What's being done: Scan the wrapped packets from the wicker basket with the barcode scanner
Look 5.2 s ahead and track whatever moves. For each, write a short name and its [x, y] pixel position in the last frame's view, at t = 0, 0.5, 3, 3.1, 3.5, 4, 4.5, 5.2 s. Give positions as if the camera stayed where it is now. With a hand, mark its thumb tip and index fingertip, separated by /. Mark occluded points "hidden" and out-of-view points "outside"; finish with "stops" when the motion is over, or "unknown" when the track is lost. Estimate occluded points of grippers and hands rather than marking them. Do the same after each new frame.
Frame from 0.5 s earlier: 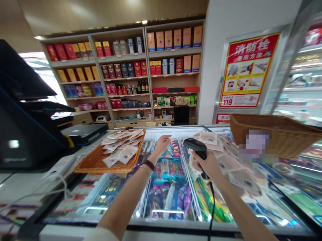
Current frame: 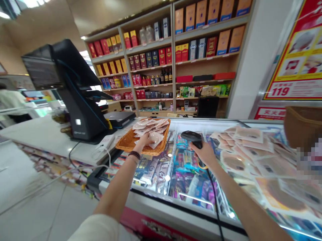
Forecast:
black handheld barcode scanner: [193, 138] [195, 140] [273, 148] [275, 149] [246, 143] [197, 135] [192, 140] [198, 139]
clear wrapped snack packet: [155, 139] [151, 131] [246, 127] [250, 128] [262, 139] stops
clear wrapped snack packet: [142, 142] [142, 142] [142, 142] [142, 142] [142, 142] [143, 139] [144, 141] [178, 126]
left hand: [155, 136]/[152, 131] [150, 136]/[147, 133] [240, 128]/[234, 126] [244, 129]/[240, 127] [224, 137]/[224, 135] [152, 136]/[151, 132] [147, 140]/[144, 137] [178, 131]/[172, 131]
right hand: [190, 143]/[193, 147] [193, 145]/[194, 149] [266, 152]/[268, 161] [269, 153]/[271, 162] [240, 147]/[242, 156] [194, 140]/[197, 145] [190, 145]/[193, 152] [195, 144]/[197, 149]

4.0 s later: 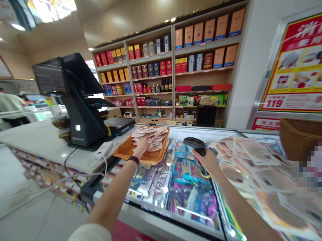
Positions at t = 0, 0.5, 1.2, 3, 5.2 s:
black handheld barcode scanner: [196, 145] [191, 150] [196, 149] [261, 159] [201, 149]
clear wrapped snack packet: [142, 147] [143, 149] [177, 135] [245, 136] [248, 147]
left hand: [151, 144]/[150, 140] [146, 148]/[143, 144] [177, 140]/[172, 140] [237, 139]/[230, 137] [149, 150]/[143, 148]
right hand: [193, 150]/[196, 155] [189, 155]/[192, 162] [193, 154]/[195, 159] [253, 162]/[257, 173] [198, 154]/[200, 160]

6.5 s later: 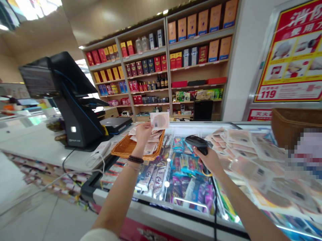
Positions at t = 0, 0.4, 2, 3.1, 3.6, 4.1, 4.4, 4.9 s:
black handheld barcode scanner: [198, 143] [205, 143] [245, 150] [193, 141] [194, 142] [194, 142] [200, 142] [202, 143]
clear wrapped snack packet: [160, 120] [187, 134] [236, 132] hidden hidden hidden hidden hidden
clear wrapped snack packet: hidden hidden [152, 141] hidden [149, 143] [163, 136] [177, 131] [179, 135]
left hand: [153, 127]/[154, 125] [184, 140]/[182, 139] [232, 131]/[226, 130] unknown
right hand: [194, 148]/[197, 154] [200, 147]/[203, 154] [238, 153]/[240, 163] [189, 146]/[192, 150] [189, 147]/[193, 152] [190, 147]/[193, 151] [195, 146]/[198, 153] [199, 148]/[202, 156]

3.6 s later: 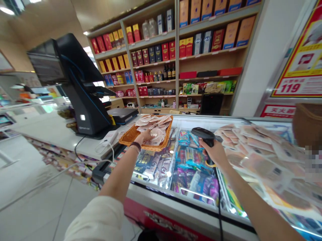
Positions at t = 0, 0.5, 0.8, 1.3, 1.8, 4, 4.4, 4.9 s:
black handheld barcode scanner: [204, 135] [205, 135] [211, 135] [213, 137] [212, 139] [209, 136] [212, 137] [212, 135]
clear wrapped snack packet: [156, 134] [172, 128] [188, 122] [189, 128] [187, 128] hidden hidden hidden
clear wrapped snack packet: [156, 139] [156, 139] [156, 139] [156, 139] [156, 139] [157, 137] [154, 130] [184, 120]
right hand: [199, 140]/[203, 145] [200, 140]/[203, 144] [205, 139]/[208, 146] [209, 142]/[212, 150] [208, 144]/[212, 151] [204, 140]/[207, 146] [206, 141]/[208, 146] [207, 139]/[210, 147]

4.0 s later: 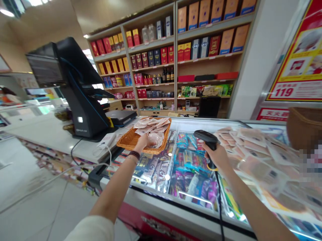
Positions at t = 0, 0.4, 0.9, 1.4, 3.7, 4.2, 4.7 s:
black handheld barcode scanner: [207, 139] [209, 139] [210, 138] [212, 143] [201, 135] [201, 139] [202, 139]
clear wrapped snack packet: [155, 140] [152, 133] [181, 124] [188, 135] hidden hidden hidden
clear wrapped snack packet: hidden hidden [155, 137] [155, 137] [157, 136] [156, 133] [161, 123]
left hand: [154, 143]/[149, 135] [148, 131]/[146, 130] [178, 125]/[173, 124] [187, 136]/[181, 136] [158, 135]/[156, 131] [155, 140]/[151, 133] [159, 128]/[156, 122]
right hand: [201, 143]/[204, 149] [204, 143]/[206, 149] [204, 142]/[207, 149] [211, 148]/[215, 154] [196, 139]/[199, 144] [196, 143]/[199, 147] [197, 143]/[201, 147]

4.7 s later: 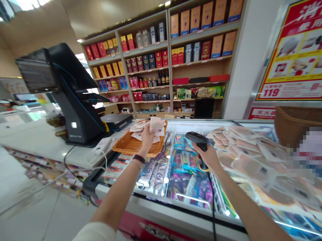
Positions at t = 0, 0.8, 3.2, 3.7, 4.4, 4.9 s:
black handheld barcode scanner: [197, 140] [204, 142] [194, 135] [193, 141] [198, 140] [209, 140]
clear wrapped snack packet: [157, 126] [181, 136] hidden hidden hidden hidden
clear wrapped snack packet: hidden [153, 138] [154, 137] [157, 133] [163, 127] [188, 137]
left hand: [155, 131]/[153, 125] [181, 139]/[176, 137] [155, 137]/[155, 134] unknown
right hand: [193, 144]/[196, 148] [200, 147]/[204, 153] [190, 141]/[194, 146] [189, 145]/[192, 149] [193, 144]/[196, 148] [203, 143]/[206, 149]

